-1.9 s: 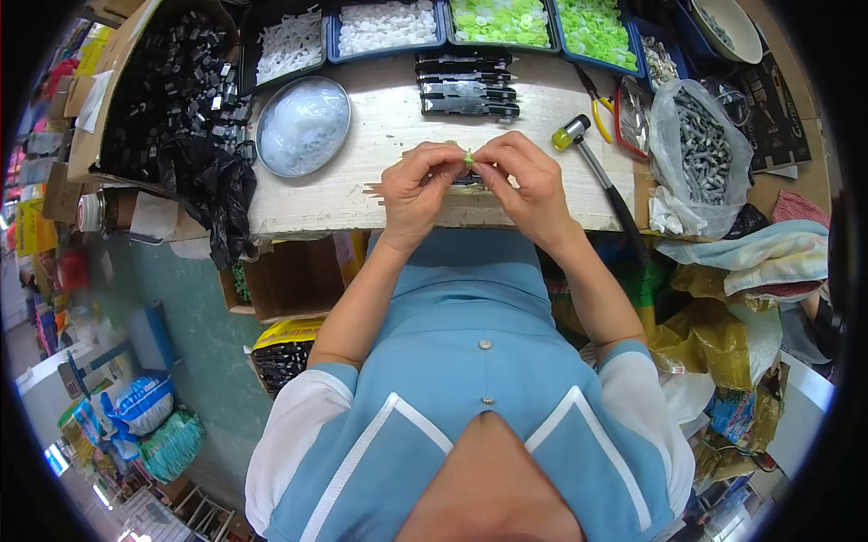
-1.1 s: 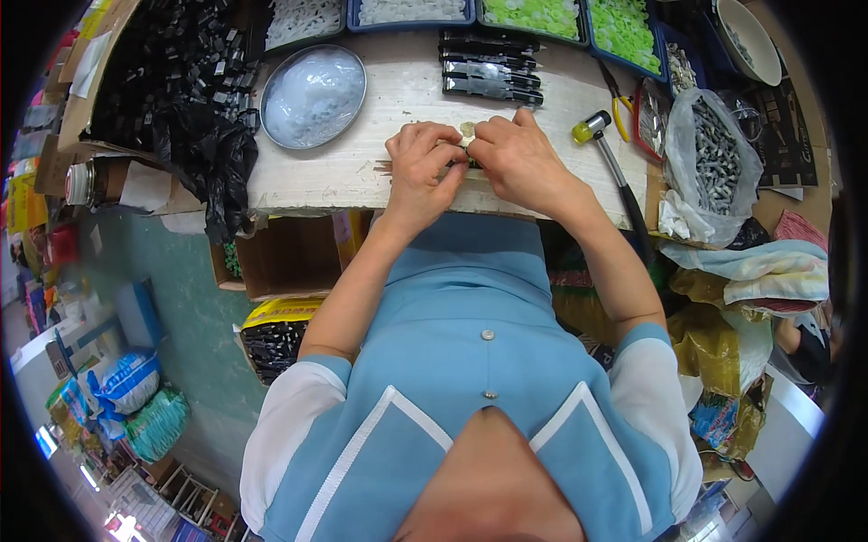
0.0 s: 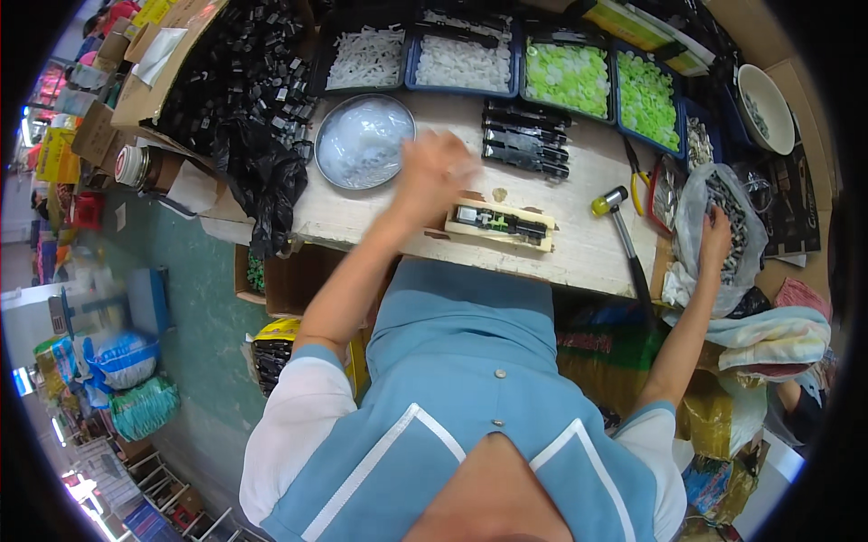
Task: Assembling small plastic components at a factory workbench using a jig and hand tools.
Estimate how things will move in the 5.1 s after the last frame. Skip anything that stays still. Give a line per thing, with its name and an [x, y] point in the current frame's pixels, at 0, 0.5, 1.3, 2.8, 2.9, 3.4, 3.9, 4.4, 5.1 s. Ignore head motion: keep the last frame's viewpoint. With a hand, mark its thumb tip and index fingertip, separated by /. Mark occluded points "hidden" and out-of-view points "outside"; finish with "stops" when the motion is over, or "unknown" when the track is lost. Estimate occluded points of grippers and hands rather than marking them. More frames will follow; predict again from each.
small grey metal slider: hidden hidden [725, 219] [510, 199] [510, 200] [521, 222] [522, 226] stops
small white plastic piece: hidden [381, 52] [365, 130] [488, 193] [491, 194] [508, 217] [497, 217] [498, 218] hidden
left hand: [470, 170]/[468, 165] [383, 67]/[383, 57] [369, 130]/[369, 121] [480, 200]/[483, 188] [484, 201]/[488, 192] [498, 218]/[506, 214] [492, 227]/[495, 209] [494, 227]/[495, 209] [489, 231]/[490, 227]
right hand: [707, 215]/[714, 205] [712, 215]/[719, 213] [719, 215]/[727, 211] [528, 209]/[523, 191] [527, 211]/[522, 194] [531, 221]/[526, 220] [553, 229]/[551, 230] [539, 226]/[539, 229] [555, 199]/[560, 199]

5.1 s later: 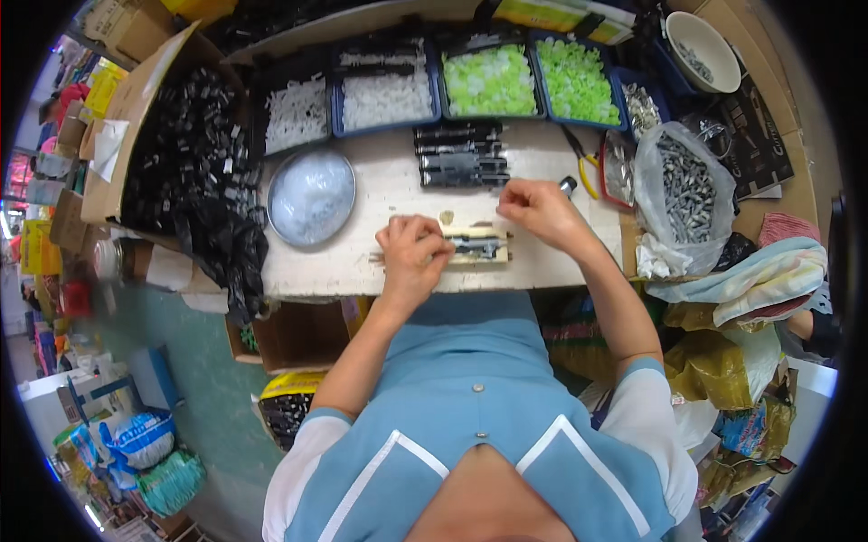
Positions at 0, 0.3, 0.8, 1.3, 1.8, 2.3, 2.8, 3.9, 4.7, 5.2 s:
small mallet with yellow head: [570, 190] [570, 190] [570, 190] [570, 190] [570, 190] [570, 190] [570, 190] [523, 248] [474, 235] [442, 233]
black plastic knife cover: hidden hidden outside [466, 203] [436, 247] [434, 245] [446, 247] stops
left hand: [447, 255]/[446, 251] [449, 255]/[449, 253] [449, 258]/[450, 255] [433, 214]/[435, 194] [427, 260]/[420, 220] [420, 253]/[425, 224] [426, 253]/[447, 236] [415, 247]/[458, 240] [421, 247]/[431, 203] [459, 282]/[469, 259]
right hand: [505, 208]/[510, 206] [560, 16]/[547, 0] outside [496, 196]/[498, 167] [463, 250]/[457, 229] [453, 251]/[446, 233] [548, 221]/[551, 204] [520, 254]/[523, 246] [484, 226]/[492, 223] [457, 235]/[459, 226]

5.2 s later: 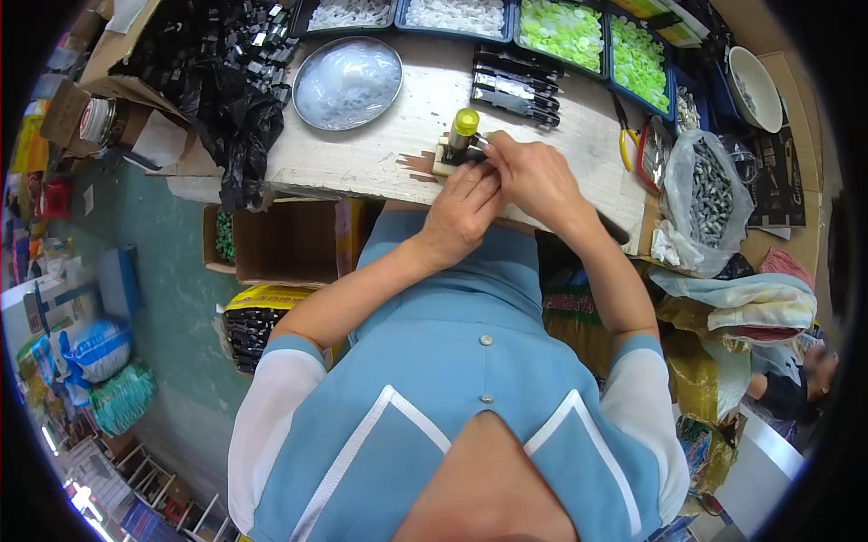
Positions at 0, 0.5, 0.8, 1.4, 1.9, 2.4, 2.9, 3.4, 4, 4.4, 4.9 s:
small mallet with yellow head: [491, 149] [543, 141] [602, 176] [600, 185] stops
yellow-handled pliers: [625, 133] [625, 133] [625, 133] [627, 121] [640, 155] [545, 198] [531, 202] [523, 221] [536, 208] [562, 194] [574, 181]
black utility knife body: [475, 159] [475, 159] [505, 170] [474, 144] [480, 184] [472, 178] [469, 185] [443, 231] hidden hidden hidden
black plastic knife cover: [475, 156] [475, 156] [505, 167] [473, 144] [479, 184] [471, 178] [468, 185] [443, 231] hidden hidden hidden
black utility knife: [515, 106] [515, 106] [515, 106] [515, 106] [515, 106] [515, 106] [515, 106] [515, 106] [515, 106] [515, 111] [457, 92]
left hand: [486, 209]/[504, 187] [481, 204]/[499, 191] [483, 174]/[502, 158] [476, 127]/[480, 125] [484, 147]/[495, 143] [484, 176]/[487, 158] [485, 182]/[484, 163] [465, 191]/[478, 201] [344, 223]/[331, 220] [508, 126]/[507, 113] [451, 81]/[454, 61]
right hand: [501, 157]/[505, 150] [538, 143]/[539, 142] [597, 171]/[599, 164] [621, 130]/[623, 123] [643, 146]/[631, 127] [532, 211]/[541, 204] [523, 214]/[529, 205] [515, 238]/[532, 234] [530, 219]/[542, 216] [555, 209]/[566, 207] [561, 194]/[569, 192]

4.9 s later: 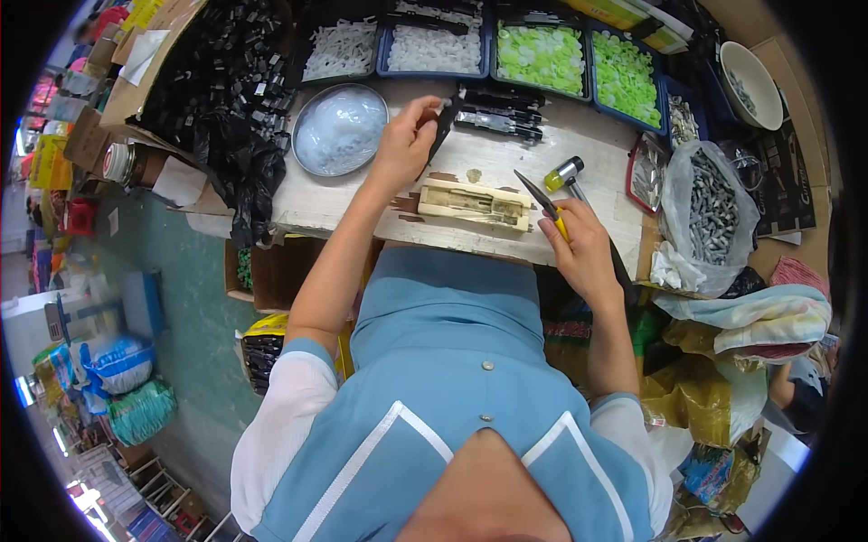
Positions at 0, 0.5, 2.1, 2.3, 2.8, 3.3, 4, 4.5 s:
yellow-handled pliers: [553, 211] [509, 177] [503, 208] [501, 210] [480, 244] [519, 214] [530, 185] [504, 191]
black utility knife: [439, 131] [435, 176] [438, 192] [436, 195] [401, 270] hidden hidden hidden
black utility knife: [498, 126] [498, 126] [498, 126] [498, 126] [498, 126] [498, 126] [419, 145] [428, 192]
left hand: [433, 121]/[435, 101] [430, 145]/[446, 134] [461, 196]/[458, 176] [460, 197]/[456, 179] [412, 236]/[432, 236] [391, 219]/[383, 203] [413, 126]/[424, 101] [445, 172]/[450, 154]
right hand: [545, 225]/[555, 221] [502, 192]/[515, 187] [496, 224]/[506, 210] [494, 226]/[505, 213] [479, 259]/[495, 252] [513, 228]/[525, 224] [525, 203]/[534, 197] [499, 207]/[509, 198]

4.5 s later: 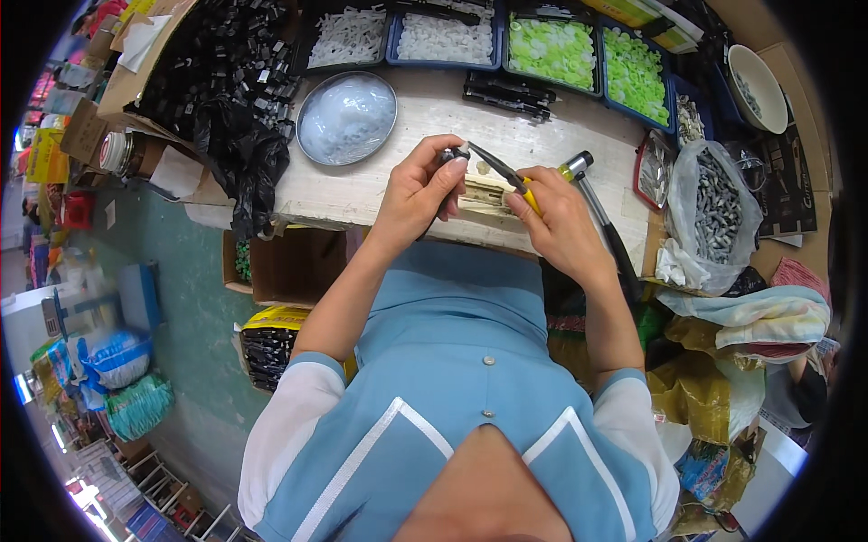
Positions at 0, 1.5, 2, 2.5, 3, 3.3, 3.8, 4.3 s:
yellow-handled pliers: [518, 184] [522, 204] [551, 201] [526, 179] [517, 194] [514, 199] [491, 232] [513, 211]
black utility knife: [507, 103] [507, 103] [498, 109] [444, 182] [449, 177] [448, 179] [408, 257] hidden
left hand: [460, 163]/[464, 145] [388, 208]/[379, 194] [513, 115]/[520, 96] [459, 157]/[464, 139] [468, 177]/[465, 156] [467, 180]/[465, 159] [418, 221]/[438, 224] [367, 213]/[353, 206]
right hand: [513, 200]/[521, 191] [515, 220]/[528, 220] [545, 215]/[557, 216] [522, 196]/[531, 188] [511, 209]/[521, 204] [506, 217]/[521, 215] [491, 249]/[506, 240] [506, 227]/[523, 223]

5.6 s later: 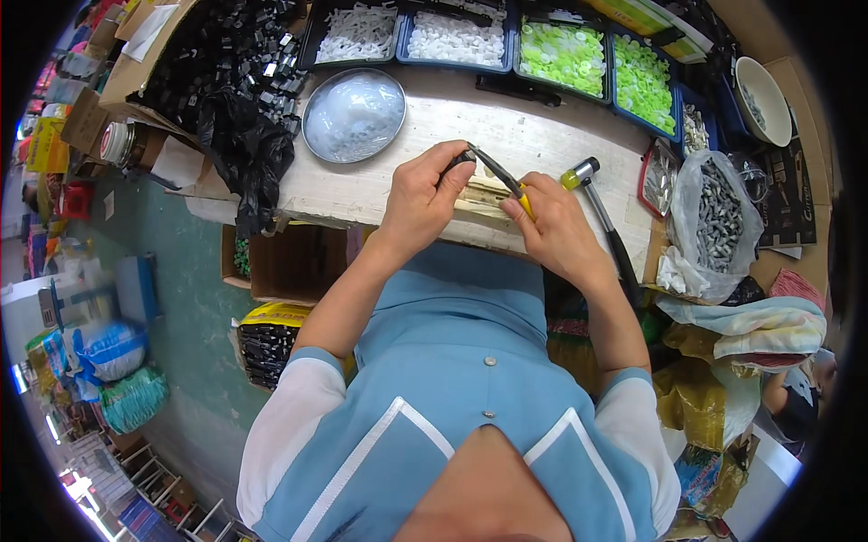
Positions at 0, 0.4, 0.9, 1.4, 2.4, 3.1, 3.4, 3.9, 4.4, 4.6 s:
yellow-handled pliers: [517, 190] [502, 226] [519, 201] [568, 197] [529, 182] [513, 199] [508, 223] [553, 206] [619, 207] [631, 204]
black utility knife: [454, 165] [419, 249] hidden hidden hidden hidden hidden hidden hidden hidden
black utility knife: [518, 91] [518, 91] [518, 91] [515, 90] [447, 189] [448, 178] [423, 244] [370, 274] hidden hidden
left hand: [469, 167]/[469, 153] [432, 202]/[451, 216] [390, 207]/[383, 195] [518, 111]/[523, 102] [465, 152]/[474, 141] [470, 177]/[467, 170] [441, 198]/[458, 208] [384, 235]/[394, 235] [349, 267]/[333, 264] [371, 295]/[362, 291]
right hand: [509, 205]/[523, 204] [496, 244]/[512, 236] [513, 218]/[526, 214] [558, 215]/[571, 213] [523, 196]/[531, 189] [507, 216]/[522, 217] [508, 240]/[524, 234] [542, 217]/[546, 216] [604, 204]/[618, 214] [619, 202]/[634, 214]

